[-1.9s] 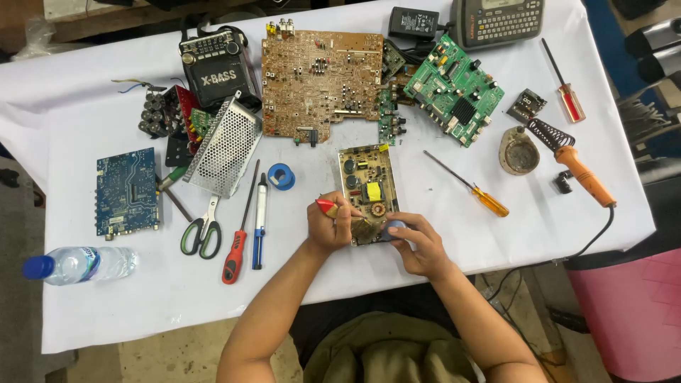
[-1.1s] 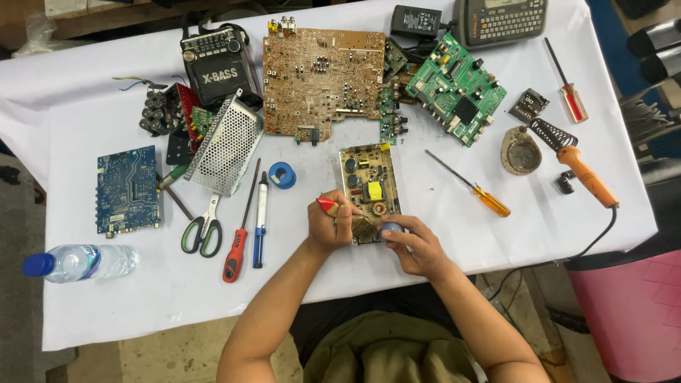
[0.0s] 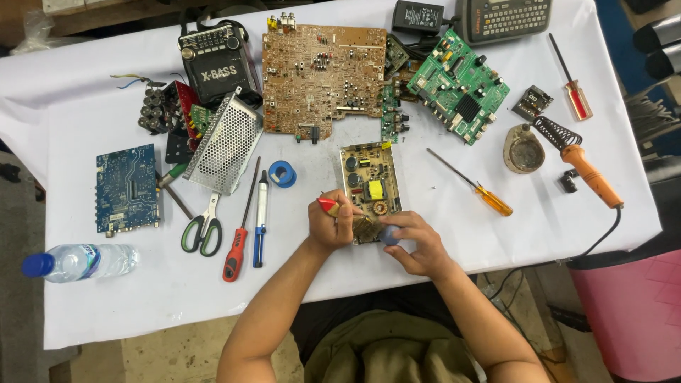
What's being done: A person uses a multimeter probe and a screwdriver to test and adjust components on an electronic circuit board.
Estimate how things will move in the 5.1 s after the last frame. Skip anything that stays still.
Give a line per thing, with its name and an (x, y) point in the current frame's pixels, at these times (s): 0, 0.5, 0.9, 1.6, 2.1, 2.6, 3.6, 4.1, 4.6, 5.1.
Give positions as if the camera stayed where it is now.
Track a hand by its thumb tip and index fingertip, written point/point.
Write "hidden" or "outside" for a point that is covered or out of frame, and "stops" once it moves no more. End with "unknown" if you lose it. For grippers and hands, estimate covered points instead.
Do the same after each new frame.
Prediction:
wooden brush with red-tipped handle: (344, 214) (344, 214) (342, 213) (341, 212) (342, 212) (352, 215) (340, 212) (341, 214) (329, 212) (335, 215)
blue-handled screwdriver: (389, 234) (390, 232) (393, 227) (390, 230) (388, 235) (409, 222) (383, 235) (383, 241) (381, 237) (374, 236)
left hand: (347, 205)/(350, 213) (347, 206)/(349, 211) (344, 204)/(349, 211) (343, 201)/(348, 213) (343, 202)/(350, 212) (360, 204)/(360, 217) (343, 201)/(346, 216) (347, 202)/(348, 217) (333, 201)/(337, 213) (344, 206)/(343, 214)
right hand: (386, 248)/(392, 235) (396, 244)/(381, 236) (391, 240)/(390, 230) (386, 243)/(385, 233) (383, 245)/(392, 234) (410, 232)/(415, 221) (383, 245)/(380, 238) (377, 258)/(380, 240) (374, 250)/(379, 235) (367, 247)/(370, 234)

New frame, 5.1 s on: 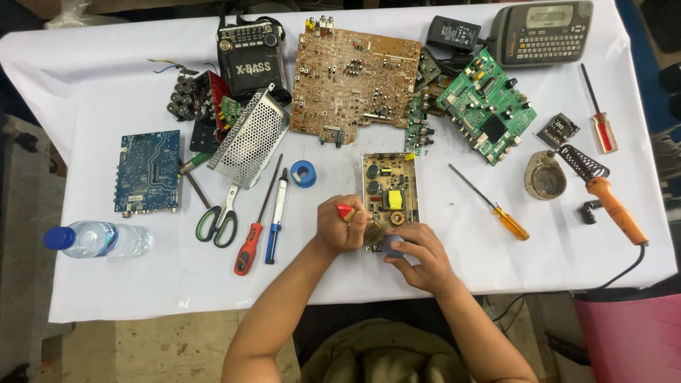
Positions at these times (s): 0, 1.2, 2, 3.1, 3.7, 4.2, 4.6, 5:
wooden brush with red-tipped handle: (355, 220) (358, 219) (349, 214) (392, 213) (369, 208) stops
blue-handled screwdriver: (393, 246) (388, 255) (393, 249) (435, 235) (423, 238) stops
left hand: (366, 212)/(362, 220) (366, 210)/(362, 221) (351, 202)/(354, 213) (406, 206)/(399, 208) (371, 194)/(375, 210) (375, 197)/(378, 210) stops
right hand: (384, 256)/(389, 243) (379, 272)/(386, 264) (386, 257)/(389, 258) (426, 243)/(443, 237) (413, 246)/(425, 238) (415, 246)/(424, 239) (416, 254)/(421, 245) (424, 251)/(423, 246)

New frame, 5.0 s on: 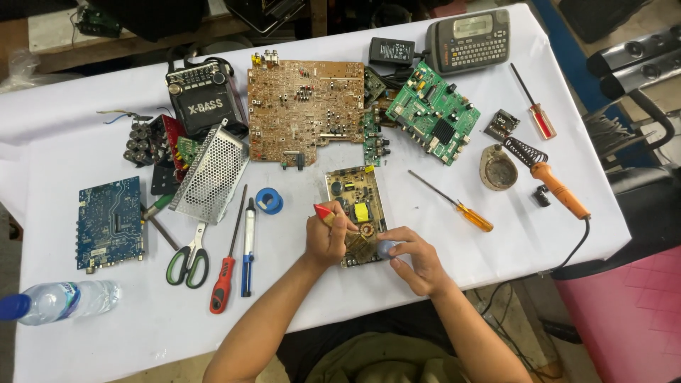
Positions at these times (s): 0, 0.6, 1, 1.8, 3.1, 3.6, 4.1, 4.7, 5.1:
right hand: (393, 260)/(391, 255) (393, 263)/(384, 249) (395, 263)/(384, 249) (389, 258)/(389, 240) (384, 260)/(386, 256) (380, 265)/(380, 262) (377, 267)/(378, 260) (378, 264)/(381, 250) (374, 264)/(377, 250)

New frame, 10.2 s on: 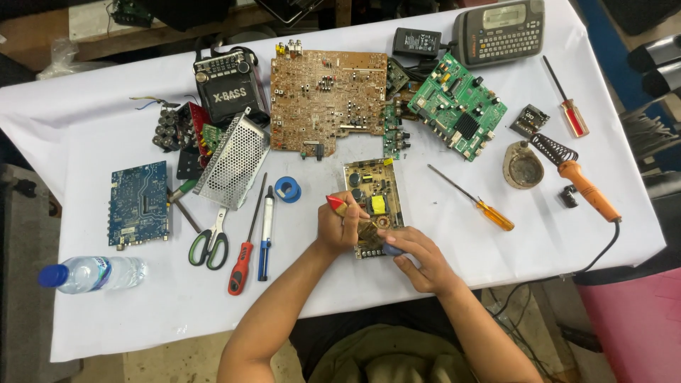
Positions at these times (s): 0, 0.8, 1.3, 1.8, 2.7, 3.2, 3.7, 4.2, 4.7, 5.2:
wooden brush with red-tipped handle: (349, 216) (349, 217) (348, 217) (349, 217) (362, 224) (348, 216) stops
blue-handled screwdriver: (393, 247) (397, 246) (392, 249) (391, 248) (410, 239) (392, 245) (390, 245) (385, 249) stops
left hand: (354, 205)/(360, 219) (353, 206)/(357, 219) (353, 207)/(358, 218) (353, 207)/(358, 219) (377, 220)/(371, 224) (353, 207)/(358, 219) stops
right hand: (395, 254)/(385, 238) (394, 255)/(394, 232) (389, 256)/(386, 235) (390, 263)/(389, 237) (409, 248)/(415, 228) (384, 255)/(388, 236) (382, 254)/(384, 236) (390, 256)/(378, 248) (385, 262)/(381, 254) (382, 264)/(377, 244)

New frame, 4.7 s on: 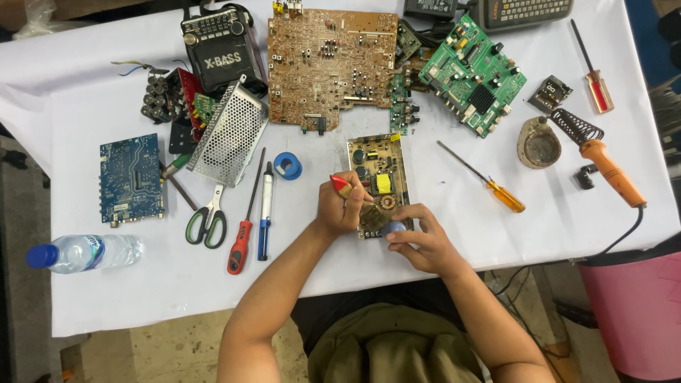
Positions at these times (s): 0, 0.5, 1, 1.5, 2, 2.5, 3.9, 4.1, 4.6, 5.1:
blue-handled screwdriver: (393, 230) (390, 235) (389, 227) (385, 229) (384, 236) (386, 230) (381, 238) (379, 240) (378, 242) (411, 224)
right hand: (391, 244)/(387, 237) (388, 248)/(384, 227) (390, 236)/(382, 218) (387, 236)/(378, 220) (382, 246)/(376, 232) (391, 242)/(378, 233) (377, 247)/(376, 228) (375, 250)/(375, 233) (371, 248)/(372, 236) (410, 228)/(408, 215)

